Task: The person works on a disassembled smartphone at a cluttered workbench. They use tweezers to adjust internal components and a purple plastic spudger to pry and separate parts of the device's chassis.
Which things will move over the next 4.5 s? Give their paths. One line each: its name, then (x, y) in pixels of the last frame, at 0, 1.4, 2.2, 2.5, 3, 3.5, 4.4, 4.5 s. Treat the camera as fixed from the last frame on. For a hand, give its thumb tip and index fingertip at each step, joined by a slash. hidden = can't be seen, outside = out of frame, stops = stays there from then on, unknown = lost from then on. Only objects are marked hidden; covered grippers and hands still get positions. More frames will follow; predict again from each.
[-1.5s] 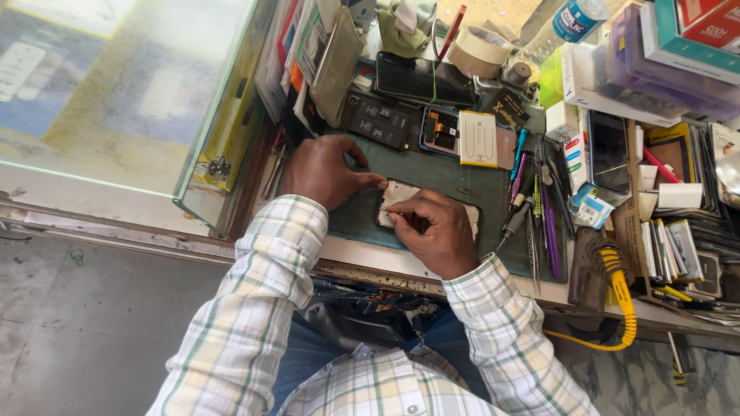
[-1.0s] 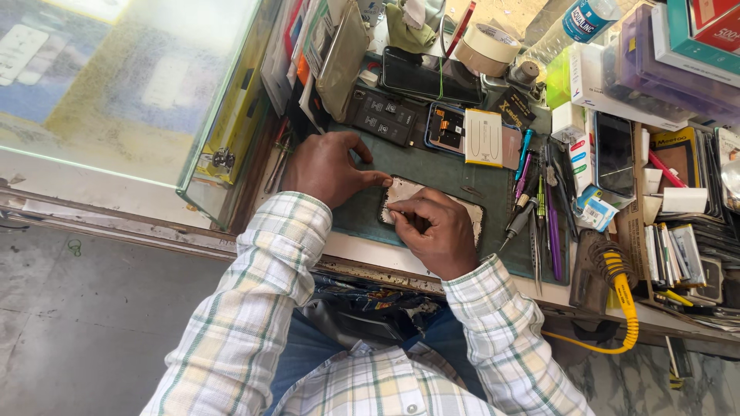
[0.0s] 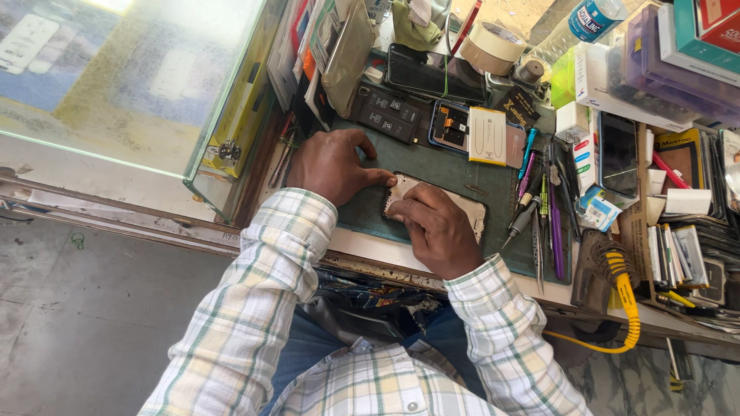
left hand: (394, 184)/(366, 158) (396, 185)/(372, 162) (389, 222)/(384, 166) (387, 223)/(384, 170) (388, 224)/(386, 172) (390, 224)/(388, 171) (388, 226)/(394, 168) (387, 226)/(394, 167)
right hand: (404, 217)/(392, 210) (509, 248)/(494, 241) (414, 178)/(420, 175) (406, 180)/(412, 179) (404, 182)/(411, 179) (407, 176)/(416, 179) (419, 184)/(432, 192) (427, 190)/(440, 197)

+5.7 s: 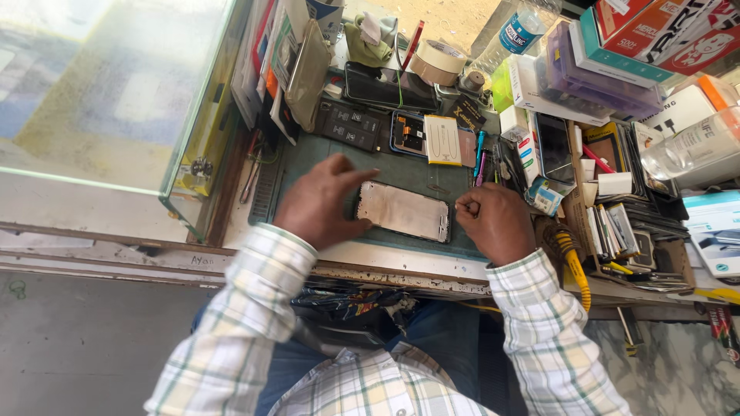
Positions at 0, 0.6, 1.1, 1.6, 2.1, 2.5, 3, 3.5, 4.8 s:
left hand: (368, 230)/(376, 174) (417, 286)/(416, 210) (419, 284)/(416, 210) (422, 268)/(415, 209) (414, 249)/(413, 209) stops
right hand: (461, 210)/(463, 206) (459, 211)/(466, 210) (461, 210)/(464, 210) (459, 216)/(463, 217) (462, 207)/(467, 205) (468, 204)/(470, 205) (465, 232)/(469, 229) (463, 226)/(467, 220) (454, 241)/(448, 235)

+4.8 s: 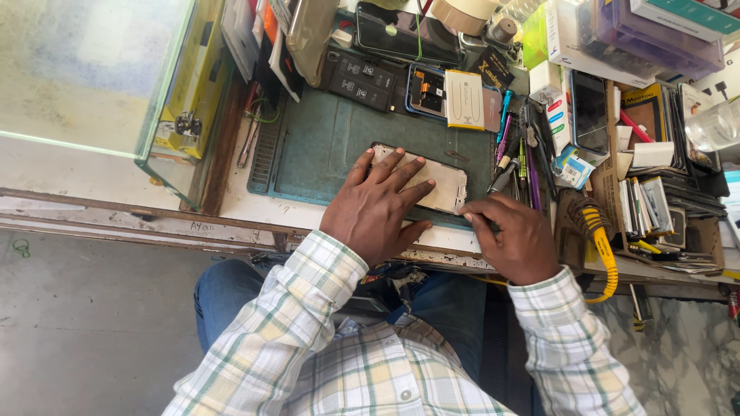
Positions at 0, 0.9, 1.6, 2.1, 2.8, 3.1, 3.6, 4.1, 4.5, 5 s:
left hand: (428, 226)/(428, 181) (428, 230)/(432, 182) (425, 266)/(430, 189) (427, 264)/(427, 190) (421, 262)/(410, 208) (422, 262)/(420, 196) (421, 263)/(411, 207) (420, 263)/(407, 208) (421, 262)/(407, 206) (372, 188)/(358, 152)
right hand: (470, 217)/(464, 209) (467, 217)/(465, 212) (474, 176)/(477, 169) (468, 175)/(471, 169) (388, 151)/(389, 146) (404, 154)/(406, 152) (383, 152)/(384, 148) (379, 160)/(379, 153) (385, 155)/(383, 147) (389, 151)/(393, 146)

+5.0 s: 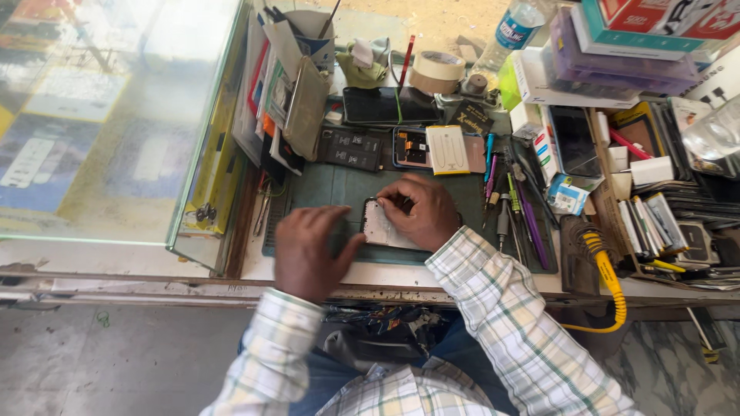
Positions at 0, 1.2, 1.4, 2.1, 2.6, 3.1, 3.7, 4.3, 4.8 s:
purple toothbrush: (531, 222) (532, 206) (534, 199) (405, 224) (408, 211) (405, 225) (408, 209) (413, 197) (410, 203)
right hand: (382, 204)/(386, 199) (524, 201)/(530, 190) (531, 202)/(537, 186) (410, 231)/(393, 216) (410, 227)/(394, 212) (407, 229)/(390, 216) (407, 225)/(393, 211) (412, 211)/(395, 204) (405, 214)/(388, 210)

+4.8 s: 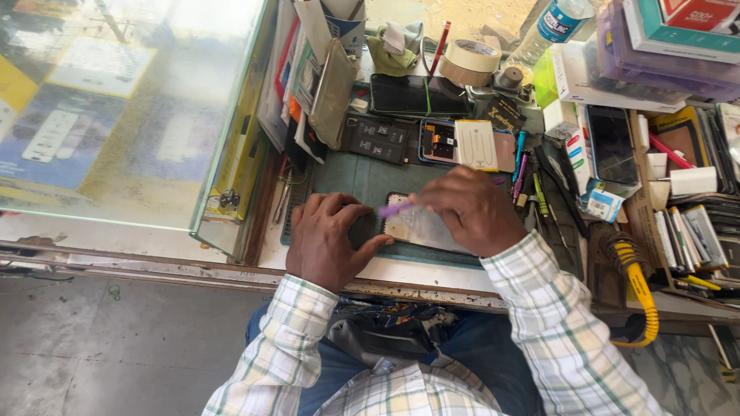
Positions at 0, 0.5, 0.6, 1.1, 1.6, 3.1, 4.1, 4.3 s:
purple toothbrush: (439, 196) (440, 201) (441, 196) (440, 195) (437, 198) (490, 212) (523, 277) (468, 268)
left hand: (390, 242)/(368, 212) (390, 243)/(367, 213) (390, 243)/(367, 213) (391, 243)/(368, 212) (391, 244)/(368, 213) (406, 280)/(393, 221) (404, 266)/(394, 222) (403, 266)/(394, 221)
right hand: (431, 208)/(414, 202) (427, 213)/(414, 204) (429, 210)/(415, 201) (428, 203)/(421, 199) (425, 212)/(419, 205) (480, 220)/(471, 205) (510, 281)/(503, 265) (457, 273)/(450, 257)

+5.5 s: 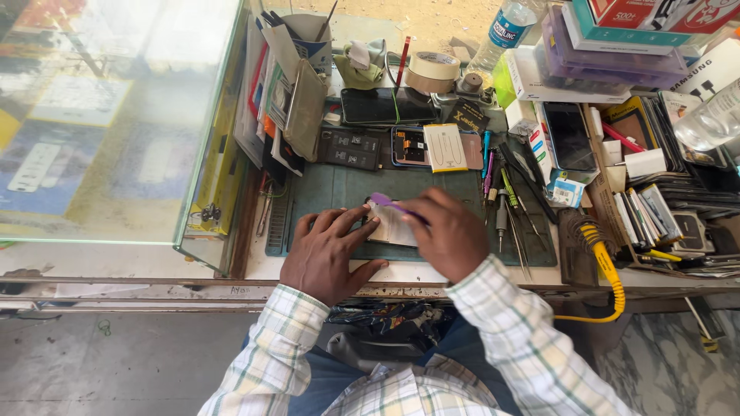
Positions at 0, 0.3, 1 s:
purple toothbrush: (419, 218) (454, 223) (543, 179)
right hand: (407, 217)/(406, 206) (438, 222)/(440, 216) (546, 191)/(539, 169)

